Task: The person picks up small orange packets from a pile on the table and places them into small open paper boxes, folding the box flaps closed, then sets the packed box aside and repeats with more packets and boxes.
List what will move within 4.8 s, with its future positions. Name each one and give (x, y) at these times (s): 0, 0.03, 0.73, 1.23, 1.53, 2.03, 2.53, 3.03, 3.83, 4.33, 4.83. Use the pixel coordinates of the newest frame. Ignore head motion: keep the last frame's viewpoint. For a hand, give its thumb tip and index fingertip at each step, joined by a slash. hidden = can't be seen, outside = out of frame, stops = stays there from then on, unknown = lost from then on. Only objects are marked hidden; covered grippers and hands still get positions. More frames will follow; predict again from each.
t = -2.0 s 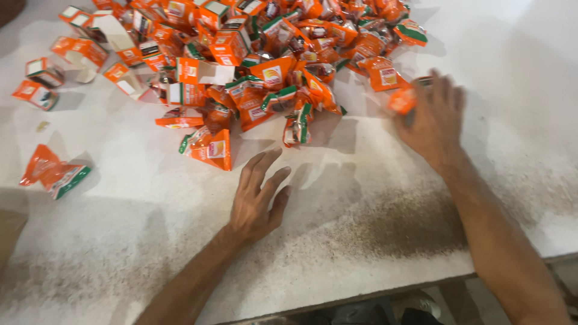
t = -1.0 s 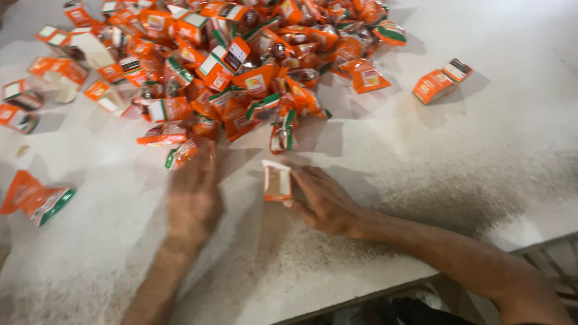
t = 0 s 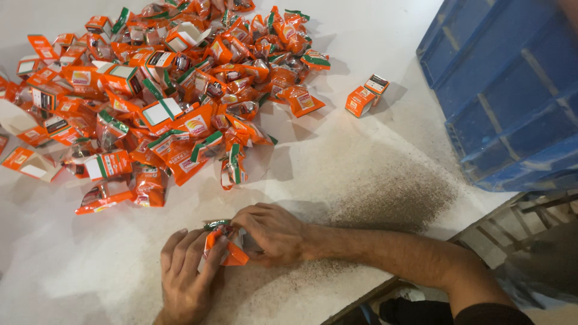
small orange paper box: (240, 242) (240, 241) (224, 230) (229, 227) (235, 231) (239, 228) (276, 174) (318, 119) stops
small orange paper box: (162, 115) (162, 115) (162, 115) (162, 115) (162, 115) (162, 115) (162, 115) (234, 136) (256, 200) (248, 205) (241, 205)
orange and green packet: (224, 246) (224, 244) (224, 232) (232, 230) hidden hidden hidden hidden hidden hidden hidden
orange and green packet: (232, 165) (232, 165) (232, 165) (232, 165) (232, 165) (232, 165) (232, 165) (234, 181) (237, 209) (247, 205) (244, 206)
left hand: (224, 254)/(223, 237) (224, 254)/(223, 234) (221, 226)/(208, 226) (217, 224)/(224, 219) (223, 236)/(230, 214) (242, 242)/(235, 233) (215, 224)/(206, 206) (231, 157)/(219, 138) (238, 213)/(233, 218) (249, 214)/(247, 200) (238, 199)/(237, 193)
right hand: (248, 258)/(237, 224) (251, 259)/(237, 222) (236, 252)/(230, 212) (250, 246)/(236, 222) (253, 243)/(247, 218) (252, 244)/(249, 213) (277, 188)/(272, 160) (272, 190)/(264, 163) (268, 212)/(258, 166) (262, 219)/(257, 170) (261, 225)/(249, 191)

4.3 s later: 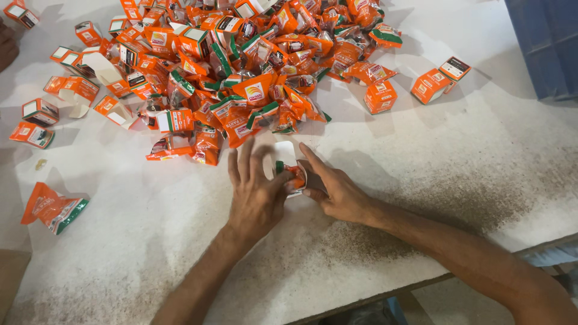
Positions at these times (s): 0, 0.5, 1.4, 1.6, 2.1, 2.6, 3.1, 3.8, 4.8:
small orange paper box: (292, 176) (286, 174) (295, 182) (297, 181) (295, 184) (353, 128) (407, 122) stops
small orange paper box: (193, 42) (193, 42) (193, 42) (193, 42) (193, 42) (193, 42) (191, 35) (306, 158) (302, 177)
orange and green packet: (263, 116) (263, 116) (263, 116) (263, 116) (263, 116) (263, 116) (263, 116) (263, 116) (292, 185)
left hand: (290, 186)/(290, 172) (281, 170)/(281, 165) (293, 200)/(293, 180) (290, 189)/(288, 181) (291, 201)/(290, 189) (279, 191)/(276, 174) (202, 40)/(158, 6) (249, 138)/(244, 115) (293, 196)/(293, 170)
right hand: (302, 194)/(305, 144) (300, 199)/(294, 163) (306, 195)/(306, 166) (307, 194)/(305, 167) (304, 198)/(299, 166) (344, 141)/(346, 111) (304, 183)/(299, 152) (303, 182)/(309, 143) (308, 198)/(298, 167)

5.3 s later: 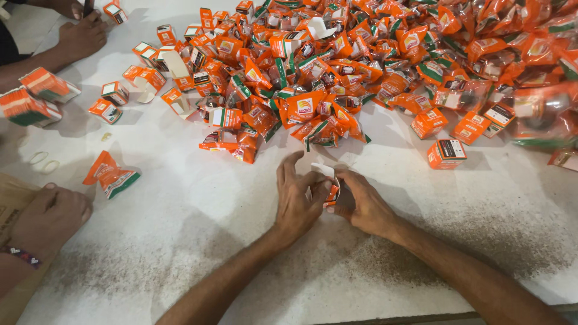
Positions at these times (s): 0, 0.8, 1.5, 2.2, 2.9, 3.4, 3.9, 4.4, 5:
small orange paper box: (286, 43) (286, 43) (286, 43) (286, 43) (293, 40) (345, 168) (332, 183) (328, 189) (318, 183)
orange and green packet: (318, 132) (318, 132) (318, 132) (318, 132) (318, 132) (309, 146) (300, 160) (323, 194) (319, 186)
left hand: (326, 187)/(322, 175) (313, 184)/(317, 183) (311, 188)/(321, 177) (319, 214)/(324, 202) (294, 43)/(287, 20) (323, 143)/(334, 132) (295, 167)/(308, 151) (319, 206)/(328, 181) (319, 183)/(314, 176)
right hand: (327, 211)/(332, 172) (329, 209)/(325, 182) (326, 209)/(332, 190) (329, 208)/(338, 183) (338, 186)/(343, 154) (340, 189)/(348, 160) (331, 205)/(340, 173) (327, 208)/(327, 181) (324, 208)/(333, 171)

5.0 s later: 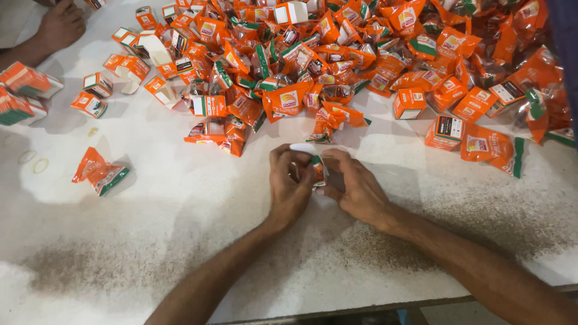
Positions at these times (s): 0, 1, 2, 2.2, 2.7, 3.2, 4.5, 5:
small orange paper box: (312, 168) (322, 177) (357, 134) (412, 112) (426, 119) stops
small orange paper box: (210, 106) (210, 106) (210, 106) (195, 92) (326, 170) (325, 175) (316, 174) (316, 178)
orange and green packet: (286, 100) (286, 100) (286, 100) (286, 100) (272, 103) (269, 125) (321, 177) hidden
left hand: (313, 168)/(307, 161) (314, 172)/(319, 156) (209, 122)/(182, 98) (196, 110)/(192, 103) (297, 137)/(288, 103) (285, 149)/(276, 135) (318, 166)/(315, 162) (308, 170)/(307, 173)
right hand: (319, 193)/(327, 155) (325, 190)/(329, 168) (362, 151)/(361, 117) (393, 129)/(408, 92) (320, 196)/(330, 152) (322, 200)/(329, 163) (325, 195)/(329, 159) (324, 195)/(319, 170)

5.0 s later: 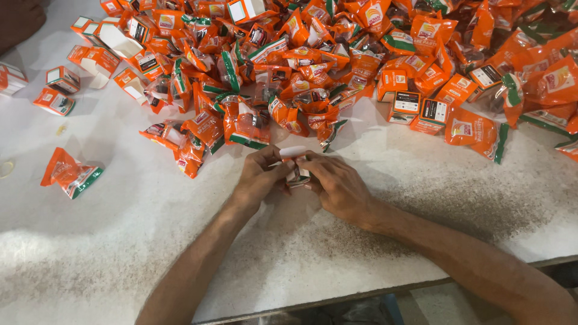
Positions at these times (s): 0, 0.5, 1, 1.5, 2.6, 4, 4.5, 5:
small orange paper box: (296, 170) (301, 170) (299, 173) (358, 113) hidden hidden hidden hidden
orange box with white flap: (119, 41) (119, 41) (119, 41) (119, 41) (119, 41) (119, 41) (119, 41) (131, 37)
left hand: (290, 162)/(290, 164) (298, 182)/(297, 167) (293, 194)/(295, 180) (292, 190)/(285, 166) (280, 179)/(270, 149) (68, 87)/(30, 70) (93, 37)/(70, 39) (115, 16)/(111, 3)
right hand: (307, 186)/(300, 162) (309, 185)/(316, 159) (297, 197)/(299, 151) (344, 132)/(357, 83) (461, 162)/(512, 113) (260, 130)/(286, 64) (259, 135)/(281, 73) (258, 134)/(276, 77)

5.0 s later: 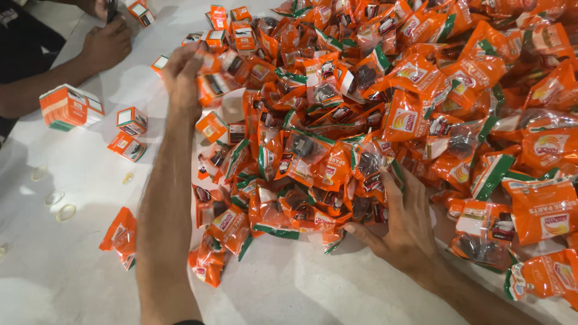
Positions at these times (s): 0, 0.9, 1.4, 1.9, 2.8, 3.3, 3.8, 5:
small orange paper box: hidden (379, 222) (377, 215) (379, 218) outside outside stops
small orange paper box: (211, 126) (211, 126) (168, 137) (125, 149) (292, 292) (419, 303) (397, 287) (398, 280)
orange box with white flap: (215, 83) (275, 96) stops
left hand: (203, 60)/(201, 45) (265, 127)/(259, 115) (180, 138)/(161, 129) (135, 154)/(117, 146) (309, 318)/(283, 283) outside/(411, 306) (386, 285)/(381, 285) (336, 239)/(331, 215)
right hand: (348, 227)/(387, 168) (359, 224)/(368, 202) (361, 217)/(368, 196) (360, 222)/(377, 193) outside outside/(438, 283) outside/(417, 300) (399, 323)/(418, 281)

